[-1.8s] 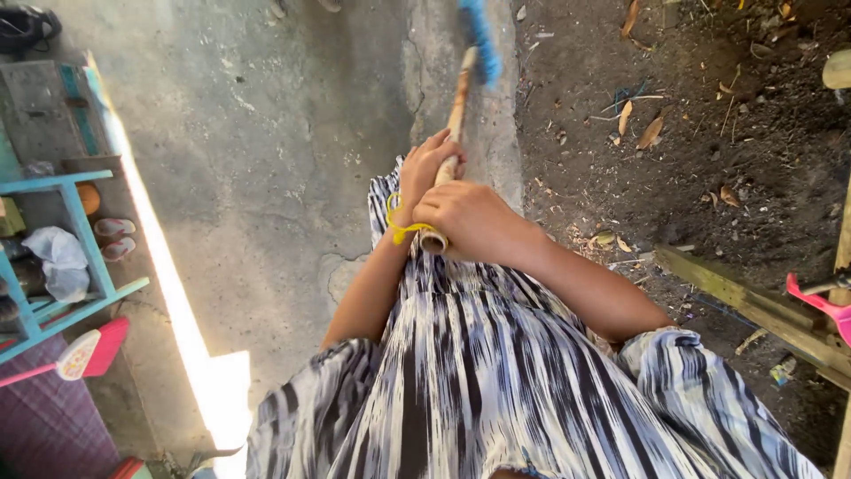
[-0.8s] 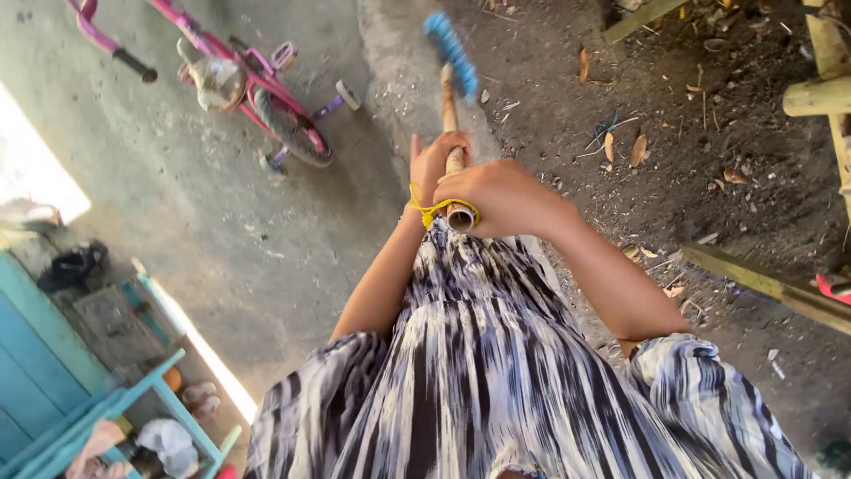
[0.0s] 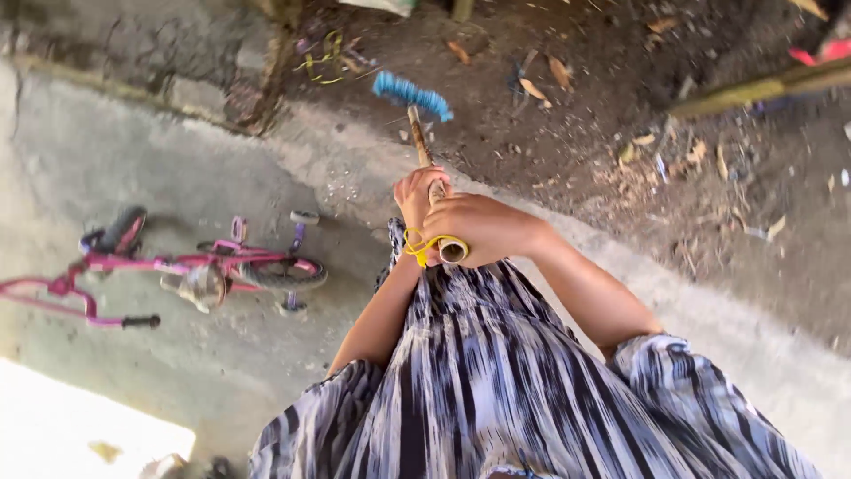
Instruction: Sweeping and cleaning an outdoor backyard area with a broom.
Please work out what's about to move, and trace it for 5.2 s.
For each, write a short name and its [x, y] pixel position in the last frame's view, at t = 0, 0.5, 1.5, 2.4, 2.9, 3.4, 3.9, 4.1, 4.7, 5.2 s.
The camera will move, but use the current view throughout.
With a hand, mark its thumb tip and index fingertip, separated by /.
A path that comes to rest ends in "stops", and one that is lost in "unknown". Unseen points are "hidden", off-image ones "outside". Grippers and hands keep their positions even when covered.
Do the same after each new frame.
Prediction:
blue-bristled broom with wooden handle: [427, 162] [541, 268] [621, 299] [631, 266] [737, 361] [778, 370] [836, 428] outside [715, 346] [760, 381]
left hand: [449, 185]/[445, 179] [539, 276]/[543, 265] [571, 298]/[575, 299] [591, 273]/[594, 266] [668, 359]/[686, 351] [718, 348]/[723, 356] [760, 403]/[770, 410] [776, 470]/[778, 472] [717, 365]/[710, 358] [768, 401]/[750, 390]
right hand: [438, 262]/[425, 248] [546, 329]/[543, 312] [604, 304]/[618, 307] [630, 261]/[638, 267] [787, 421]/[784, 450] [785, 368]/[800, 374] outside outside [697, 391]/[697, 392] [685, 405]/[679, 405]

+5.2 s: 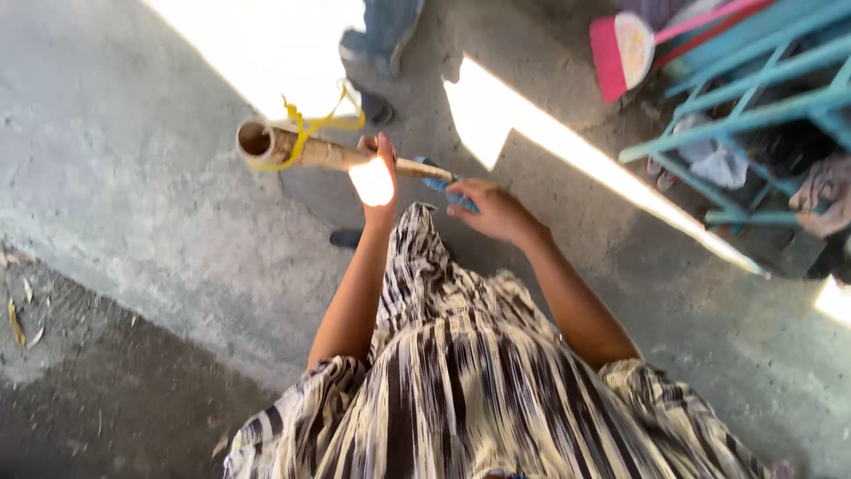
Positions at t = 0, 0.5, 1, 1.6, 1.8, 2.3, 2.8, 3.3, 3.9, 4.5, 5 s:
blue-bristled broom with wooden handle: [372, 162] [342, 143] [315, 199] [267, 303] [314, 331] [473, 296] outside outside outside outside [381, 142]
beige and black striped woven doormat: hidden [399, 19] [399, 19] [432, 187] [435, 190] [504, 99] outside outside outside outside [194, 97]
left hand: [384, 139]/[387, 157] [348, 110]/[355, 126] [303, 187]/[272, 193] [218, 326]/[202, 319] [263, 384]/[254, 379] [469, 268]/[470, 271] outside outside outside outside/[475, 7] [402, 123]/[371, 157]
right hand: [449, 209]/[451, 191] [461, 209]/[464, 196] [440, 176]/[439, 171] [460, 167]/[467, 149] [467, 158]/[482, 138] [522, 102]/[526, 84] outside outside outside outside [166, 97]/[169, 91]

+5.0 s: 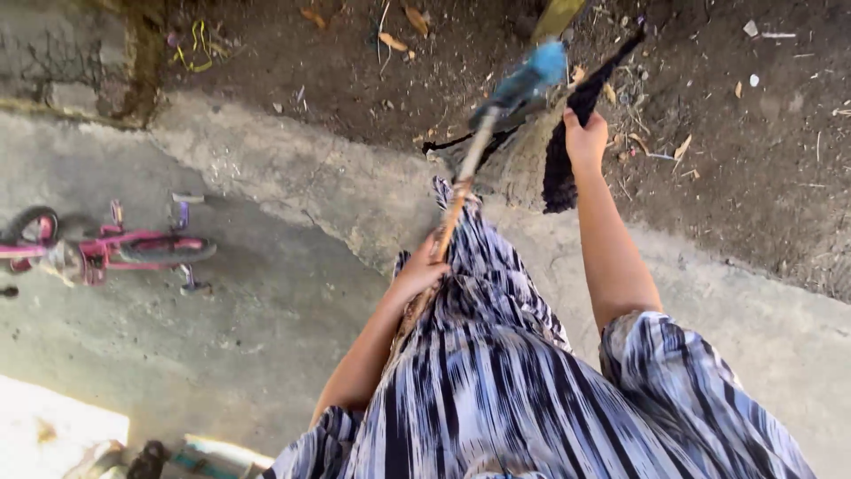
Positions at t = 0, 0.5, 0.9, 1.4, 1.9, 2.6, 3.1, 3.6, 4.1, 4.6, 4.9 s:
blue-bristled broom with wooden handle: [443, 242] [468, 179] [353, 100] [372, 70] [429, 78] [416, 73] [420, 111] [422, 217] [382, 387] outside outside
beige and black striped woven doormat: [552, 133] [559, 24] [604, 42] [586, 29] outside [576, 39] [553, 125] [488, 295] [377, 442] outside outside
left hand: [447, 268]/[437, 227] [464, 201]/[467, 181] [376, 120]/[367, 100] [379, 91]/[377, 78] [430, 102]/[429, 101] [420, 90]/[418, 82] [410, 128]/[427, 114] [407, 223]/[417, 224] [368, 389]/[384, 388] outside outside
right hand: [567, 108]/[570, 112] [533, 12]/[540, 9] outside outside outside outside [565, 121]/[563, 127] [496, 303]/[498, 308] outside outside outside

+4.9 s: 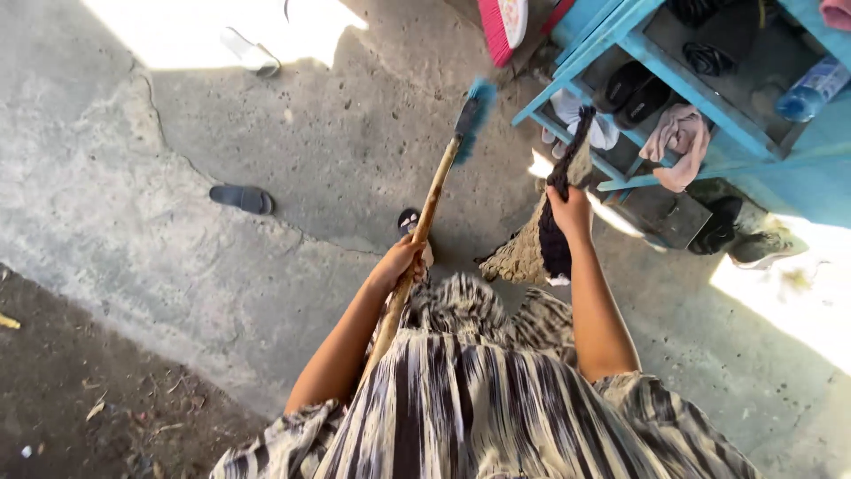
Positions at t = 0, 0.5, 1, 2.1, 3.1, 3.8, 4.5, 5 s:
blue-bristled broom with wooden handle: [422, 233] [399, 148] [364, 47] [364, 23] [344, 20] [340, 31] [337, 15] [288, 59]
beige and black striped woven doormat: [545, 220] [519, 82] outside outside outside outside stops
left hand: [425, 247]/[426, 241] [404, 151]/[403, 148] [373, 51]/[370, 55] [370, 22]/[363, 29] [351, 35]/[338, 30] [347, 48]/[333, 39] [335, 43]/[329, 22] [320, 29]/[321, 30]
right hand: [552, 186]/[558, 190] [514, 39]/[523, 45] outside [463, 22]/[466, 26] [400, 41]/[404, 24] [393, 71]/[395, 78] [426, 10]/[415, 1] outside

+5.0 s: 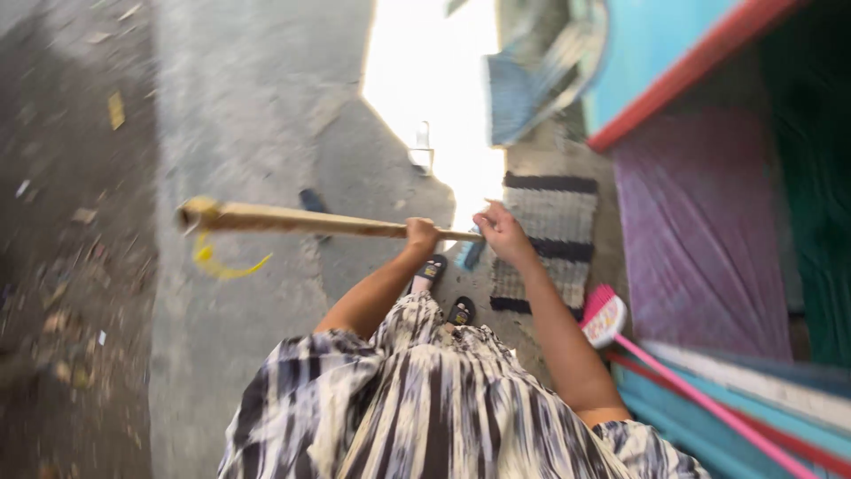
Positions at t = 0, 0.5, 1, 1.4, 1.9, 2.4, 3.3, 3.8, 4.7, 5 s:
blue-bristled broom with wooden handle: [392, 230] [344, 242] [167, 319] [136, 370] [14, 437] [144, 426] outside outside outside outside
left hand: [430, 237]/[431, 236] [397, 247]/[401, 236] [233, 322]/[211, 329] [180, 340]/[178, 343] [80, 384]/[78, 398] [188, 387]/[197, 397] outside outside outside outside
right hand: [474, 220]/[480, 201] [202, 314]/[161, 238] [129, 317]/[99, 287] [105, 387]/[100, 384] outside [74, 419]/[81, 417] outside outside outside outside

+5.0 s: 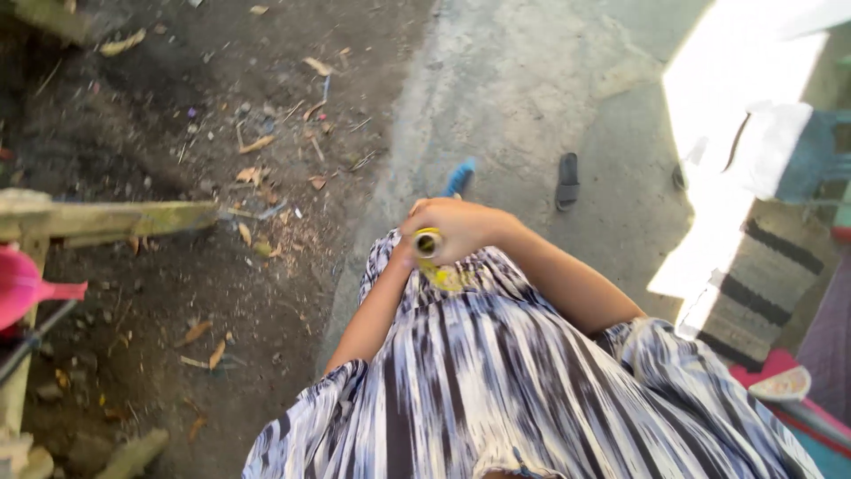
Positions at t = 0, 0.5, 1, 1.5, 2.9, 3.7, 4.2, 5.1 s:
blue-bristled broom with wooden handle: [436, 213] [403, 186] [462, 223] [429, 139] outside outside outside outside
left hand: [450, 225]/[449, 224] [425, 190]/[415, 189] [463, 228]/[467, 224] [442, 156]/[430, 150] outside outside outside outside
right hand: [408, 270]/[421, 251] [450, 258]/[454, 246] [419, 265]/[420, 254] [480, 192]/[480, 179] outside outside outside outside

